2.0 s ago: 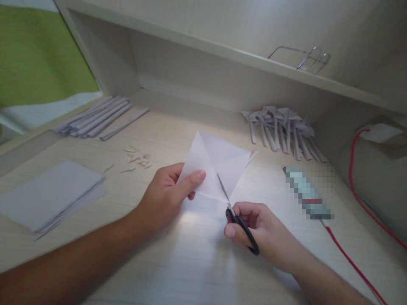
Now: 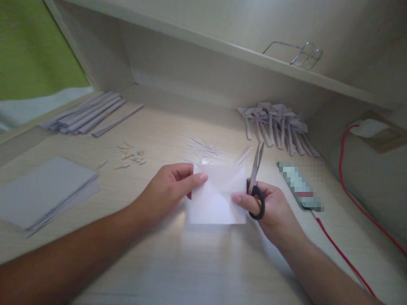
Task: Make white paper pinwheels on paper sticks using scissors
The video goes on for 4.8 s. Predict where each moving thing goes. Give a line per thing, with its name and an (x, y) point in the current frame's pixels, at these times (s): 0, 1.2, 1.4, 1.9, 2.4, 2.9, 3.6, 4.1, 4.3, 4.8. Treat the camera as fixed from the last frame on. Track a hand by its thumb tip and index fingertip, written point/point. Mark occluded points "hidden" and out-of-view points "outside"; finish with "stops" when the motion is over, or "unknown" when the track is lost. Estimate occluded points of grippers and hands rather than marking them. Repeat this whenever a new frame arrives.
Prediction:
creased white paper square: (219, 194) (197, 155) (197, 155) (198, 154) (198, 154) (207, 162) stops
black-handled scissors: (254, 184) (231, 209) (231, 209) (230, 207) stops
left hand: (212, 181)/(207, 194) (192, 163)/(185, 181) (191, 163)/(185, 180) (191, 163)/(184, 181) (191, 164)/(184, 181) (200, 171)/(190, 190) stops
right hand: (230, 199)/(234, 197) (221, 234)/(232, 228) (221, 233)/(233, 228) (221, 229)/(239, 227) (220, 226)/(239, 228) (220, 230)/(232, 224) (219, 223)/(238, 225) stops

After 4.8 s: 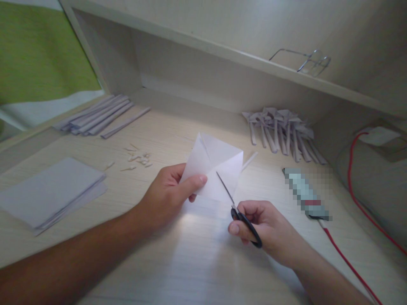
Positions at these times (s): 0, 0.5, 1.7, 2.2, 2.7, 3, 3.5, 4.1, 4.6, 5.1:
creased white paper square: (212, 168) (199, 154) (223, 172) (205, 154) (209, 159) (209, 158) (209, 159) (214, 166) stops
black-handled scissors: (237, 212) (239, 216) (255, 190) (237, 214) (237, 215) (236, 213) stops
left hand: (206, 177)/(195, 195) (196, 162)/(192, 171) (215, 182)/(206, 200) (194, 163)/(189, 182) (199, 167)/(192, 188) (198, 166)/(191, 187) (202, 172)/(193, 186) (208, 180)/(200, 194) stops
right hand: (224, 231)/(242, 235) (228, 239)/(247, 234) (234, 197)/(236, 203) (226, 231)/(230, 235) (224, 237)/(239, 239) (222, 231)/(241, 239) (221, 227)/(243, 236) (220, 229)/(237, 234) (220, 228)/(239, 233) (221, 225)/(241, 235)

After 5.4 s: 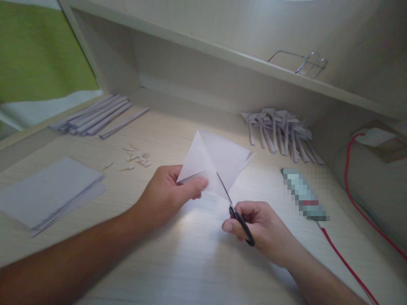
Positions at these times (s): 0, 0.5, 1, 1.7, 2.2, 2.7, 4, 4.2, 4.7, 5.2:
creased white paper square: (214, 165) (216, 166) (207, 154) (209, 156) (217, 218) (205, 225) (202, 184) stops
black-handled scissors: (235, 210) (235, 210) (245, 202) (253, 204) (249, 206) (245, 209) stops
left hand: (208, 182)/(197, 197) (209, 183)/(198, 198) (204, 174)/(195, 187) (206, 180)/(194, 195) (218, 257)/(208, 242) (204, 232)/(200, 229) (212, 186)/(210, 182) (213, 186)/(210, 183) (212, 187)/(207, 185) (212, 190)/(210, 184)
right hand: (219, 225)/(238, 236) (220, 224)/(238, 234) (236, 217)/(246, 218) (271, 223)/(263, 214) (234, 238)/(231, 231) (222, 225)/(228, 227) (227, 211)/(225, 208) (226, 211)/(224, 208) (223, 217)/(221, 214) (224, 210)/(223, 207)

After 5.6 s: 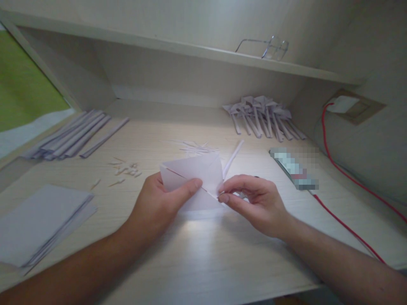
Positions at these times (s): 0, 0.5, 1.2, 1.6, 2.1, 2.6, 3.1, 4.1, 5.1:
creased white paper square: (195, 181) (194, 180) (194, 181) (195, 181) (194, 181) (194, 180) (207, 201) (194, 177) (198, 181)
left hand: (205, 183)/(203, 177) (205, 183)/(204, 177) (206, 183)/(203, 178) (206, 184)/(203, 178) (205, 184)/(202, 177) (205, 183)/(202, 179) (212, 199)/(207, 202) (202, 177)/(199, 180) (207, 183)/(205, 186)
right hand: (222, 197)/(220, 195) (223, 199)/(221, 195) (222, 197)/(219, 195) (222, 195)/(221, 191) (223, 195)/(222, 192) (222, 195)/(224, 192) (226, 187)/(232, 176) (225, 196)/(218, 192) (221, 202)/(220, 201)

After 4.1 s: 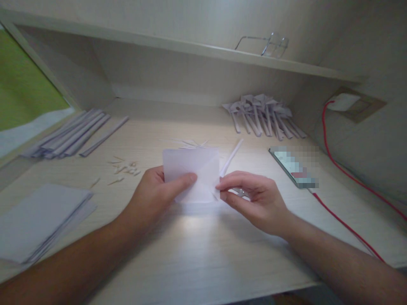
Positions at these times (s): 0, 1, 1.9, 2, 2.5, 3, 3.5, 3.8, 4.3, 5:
creased white paper square: (193, 175) (197, 179) (203, 187) (203, 188) (198, 174) (197, 177) stops
left hand: (200, 175)/(198, 178) (206, 181)/(203, 184) (206, 185)/(203, 187) (206, 186)/(204, 184) (205, 178)/(203, 184) (204, 179)/(201, 183) stops
right hand: (223, 194)/(216, 190) (220, 200)/(219, 199) (228, 180)/(240, 176) (227, 182)/(237, 174) (226, 188)/(219, 185) (220, 201)/(216, 199) (220, 201)/(216, 201) (219, 200)/(213, 201) (220, 200)/(214, 201) (220, 200)/(214, 195)

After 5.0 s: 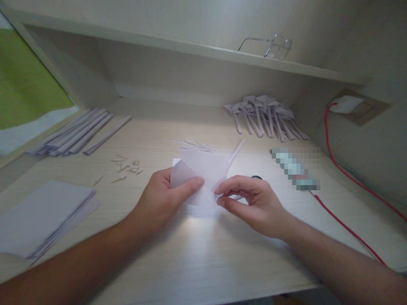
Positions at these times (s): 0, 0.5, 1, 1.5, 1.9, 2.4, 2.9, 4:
creased white paper square: (200, 179) (206, 195) (204, 179) (195, 175) stops
left hand: (207, 181)/(204, 185) (212, 193)/(204, 196) (211, 183)/(207, 188) (202, 175)/(201, 177) (203, 177)/(200, 181) stops
right hand: (221, 201)/(215, 196) (228, 184)/(242, 184) (224, 182)/(233, 181) (225, 196)/(218, 193) (222, 197)/(217, 196) (221, 195)/(220, 192) (223, 193)/(221, 190) (224, 191)/(222, 190)

